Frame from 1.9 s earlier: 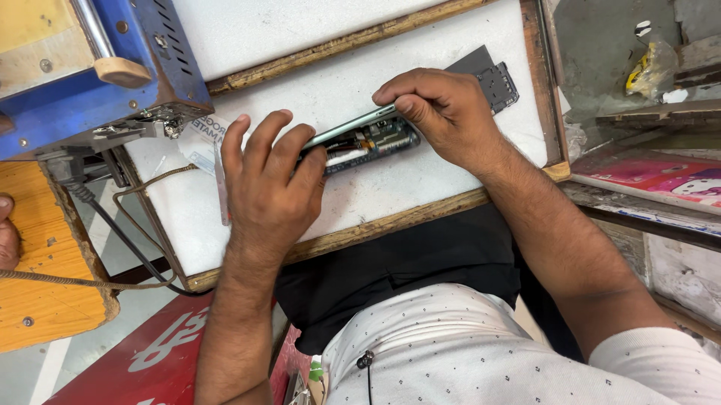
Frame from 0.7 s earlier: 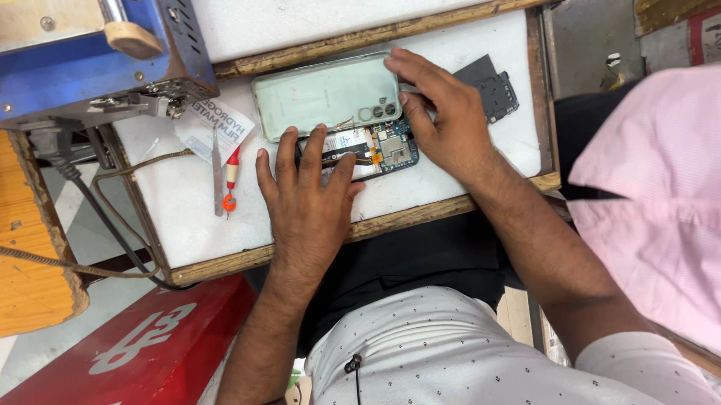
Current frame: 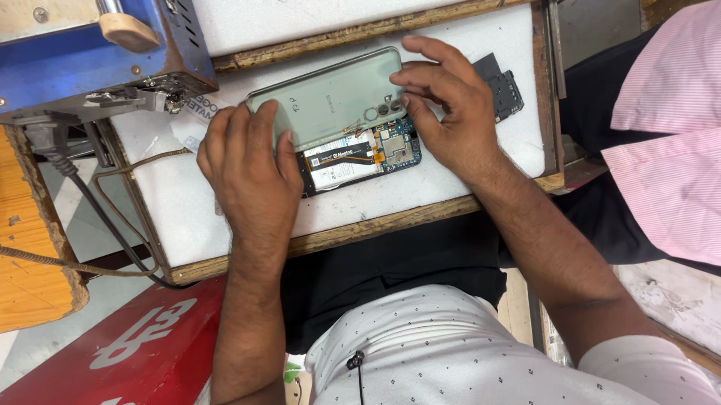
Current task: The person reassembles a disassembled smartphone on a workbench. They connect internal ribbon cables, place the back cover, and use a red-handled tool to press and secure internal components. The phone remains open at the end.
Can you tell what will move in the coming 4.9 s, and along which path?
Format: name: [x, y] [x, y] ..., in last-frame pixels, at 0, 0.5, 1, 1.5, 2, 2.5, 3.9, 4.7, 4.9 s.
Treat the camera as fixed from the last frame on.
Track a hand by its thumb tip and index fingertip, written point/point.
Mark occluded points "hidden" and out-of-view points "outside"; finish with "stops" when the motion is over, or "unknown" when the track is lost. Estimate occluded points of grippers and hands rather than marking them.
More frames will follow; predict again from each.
pale green phone back cover: [327, 99] [330, 85] [323, 72] [329, 63] stops
opened smartphone body: [351, 155] [354, 147] [353, 135] [349, 126] [350, 129] [347, 128] [328, 124] [357, 119] [358, 121]
black motherboard cover plate: [499, 89] [499, 89] [499, 89] [499, 89] [499, 89] [483, 89] [392, 282] [399, 119] [403, 119]
left hand: [287, 136]/[271, 106] [329, 176]/[308, 132] [337, 177]/[315, 131] [337, 166]/[311, 124] [337, 167]/[299, 135] [336, 165]/[295, 138] [317, 288]/[420, 232] [405, 167]/[394, 105] [410, 166]/[404, 104]
right hand: [406, 93]/[397, 81] [413, 92]/[396, 88] [406, 94]/[388, 62] [405, 88]/[399, 37] [507, 70]/[521, 28] [473, 129]/[504, 77] [468, 169]/[434, 161] [453, 104]/[443, 89] [453, 105]/[443, 93]

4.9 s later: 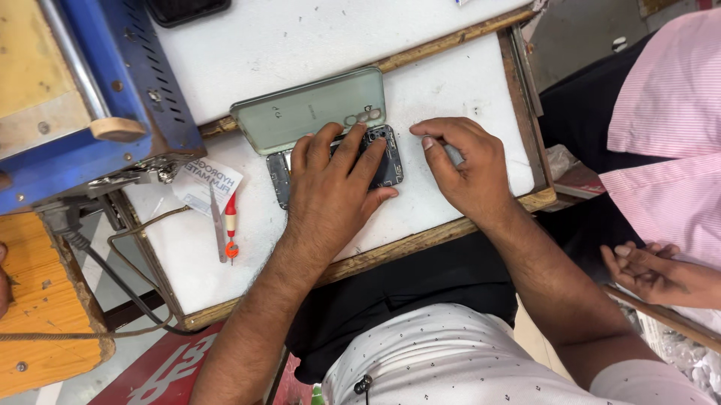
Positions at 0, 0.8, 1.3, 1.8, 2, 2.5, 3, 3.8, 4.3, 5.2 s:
opened smartphone body: [336, 166] [353, 161] [329, 161] [330, 163] [329, 162] [328, 162] [330, 165] [329, 160] [331, 161] [323, 169]
left hand: [395, 200]/[381, 143] [351, 163]/[342, 140] [366, 186]/[360, 166] [364, 185]/[361, 159] [371, 189]/[363, 165] [374, 195]/[360, 168] [377, 200]/[363, 147] [381, 198]/[358, 133] [379, 201]/[359, 141] [378, 213]/[379, 186]
right hand: [428, 139]/[417, 128] [384, 189]/[383, 152] [385, 195]/[382, 157] [388, 192]/[382, 159] [386, 191]/[381, 158] [384, 191]/[380, 160] [387, 190]/[385, 153] [394, 192]/[380, 136] [399, 180]/[385, 130] [393, 184]/[381, 132]

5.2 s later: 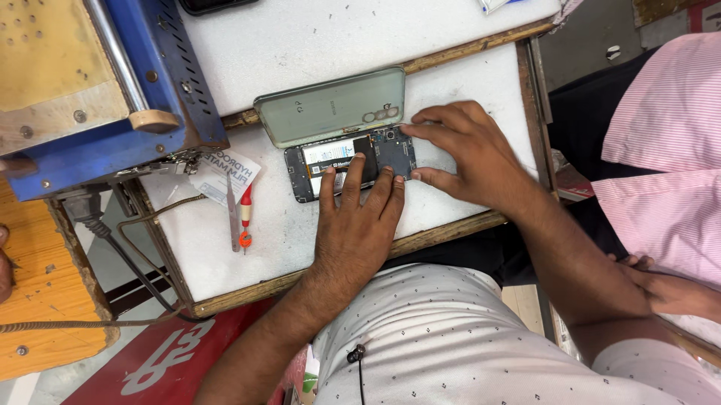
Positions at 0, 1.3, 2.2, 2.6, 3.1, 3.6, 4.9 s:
opened smartphone body: [348, 163] [346, 165] [351, 160] [350, 163] [350, 166] [361, 163] [364, 159]
red-handled screwdriver: [246, 211] [252, 209] [298, 196] [298, 200] [295, 200] [350, 152] [366, 140]
left hand: [395, 208]/[398, 182] [258, 217]/[248, 198] [308, 192]/[281, 170] [304, 197]/[282, 176] [306, 199]/[285, 169] [354, 159]/[350, 132] [353, 141]/[359, 119]
right hand: [411, 181]/[404, 130] [369, 226]/[370, 168] [369, 225]/[368, 171] [369, 227]/[366, 174] [370, 222]/[370, 169] [362, 220]/[366, 165] [365, 229]/[357, 183]

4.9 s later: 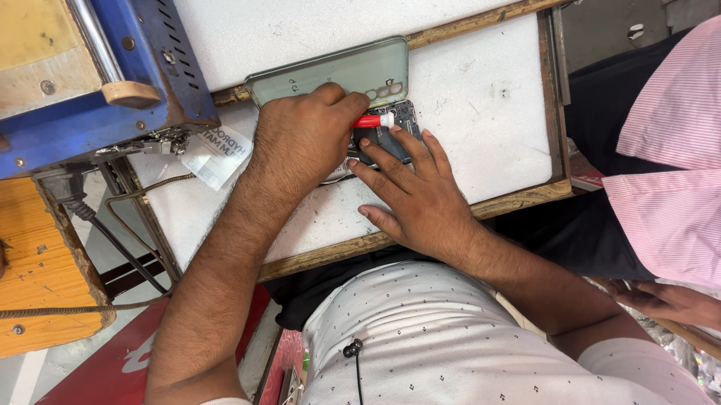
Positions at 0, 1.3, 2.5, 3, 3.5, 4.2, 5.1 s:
red-handled screwdriver: [366, 121] [277, 162] [235, 189] [260, 164] outside outside [402, 67]
left hand: [353, 122]/[359, 99] [280, 170]/[279, 147] [258, 188]/[206, 171] [279, 151]/[237, 119] outside outside [393, 86]/[393, 58]
right hand: [362, 215]/[355, 166] [355, 213]/[352, 155] [379, 290]/[359, 285] [417, 248]/[411, 232] [436, 155]/[425, 144] [432, 133]/[425, 122] [441, 138]/[434, 126]

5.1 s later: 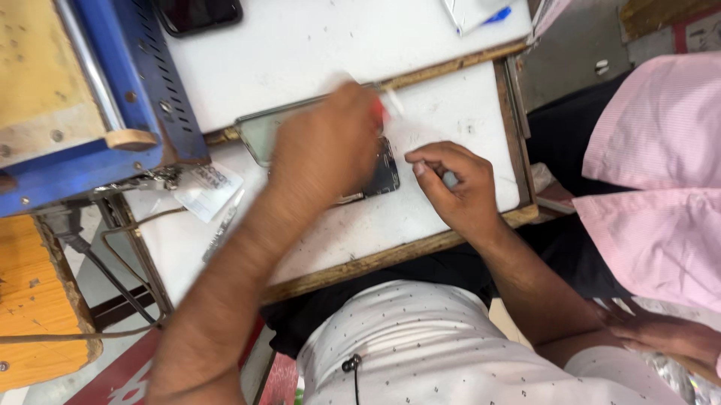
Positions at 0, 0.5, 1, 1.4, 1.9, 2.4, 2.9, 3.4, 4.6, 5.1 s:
red-handled screwdriver: [380, 110] [430, 183] [379, 145] [394, 153] [398, 165] [392, 162] [385, 158] [278, 160] [190, 258] [187, 254]
left hand: [373, 126]/[371, 103] [436, 184]/[443, 161] [389, 150]/[364, 110] [408, 160]/[386, 115] [419, 174]/[396, 138] [435, 177]/[424, 154] [405, 162]/[381, 127] [300, 158]/[242, 143] [187, 214]/[174, 229] [186, 214]/[172, 229]
right hand: [421, 170]/[414, 159] [448, 171]/[436, 167] [436, 174]/[436, 167] [439, 173]/[440, 166] [436, 171]/[437, 164] [428, 170]/[432, 162] [416, 176]/[421, 149] [448, 154]/[435, 149] [433, 161]/[419, 155] [435, 159]/[420, 153]

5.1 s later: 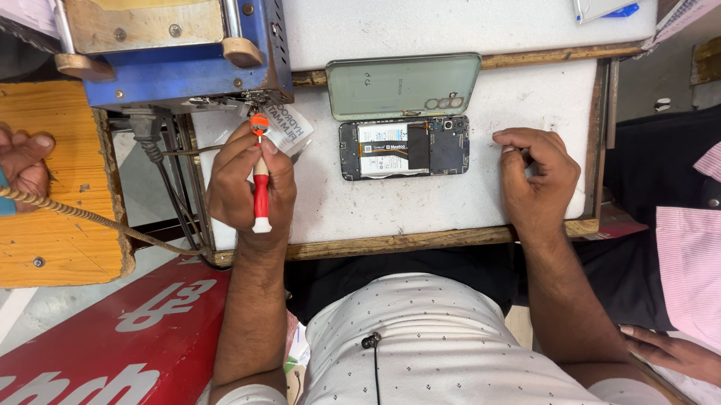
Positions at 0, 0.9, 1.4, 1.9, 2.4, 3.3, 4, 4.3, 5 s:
red-handled screwdriver: [260, 180] [253, 180] [255, 177] [250, 180] [257, 179] [250, 177] [365, 206] [395, 219] [504, 117]
left hand: [267, 139]/[253, 151] [260, 140]/[249, 154] [264, 138]/[251, 150] [257, 140]/[244, 156] [263, 141]/[248, 152] [258, 138]/[246, 152] [397, 198]/[392, 189] [430, 220]/[432, 206] [507, 133]/[511, 78]
right hand: [512, 150]/[501, 139] [514, 147]/[502, 137] [513, 147]/[501, 135] [516, 148]/[505, 136] [517, 147]/[505, 135] [517, 149]/[506, 137] [462, 186]/[464, 167] [457, 203]/[457, 198] [523, 157]/[528, 149]

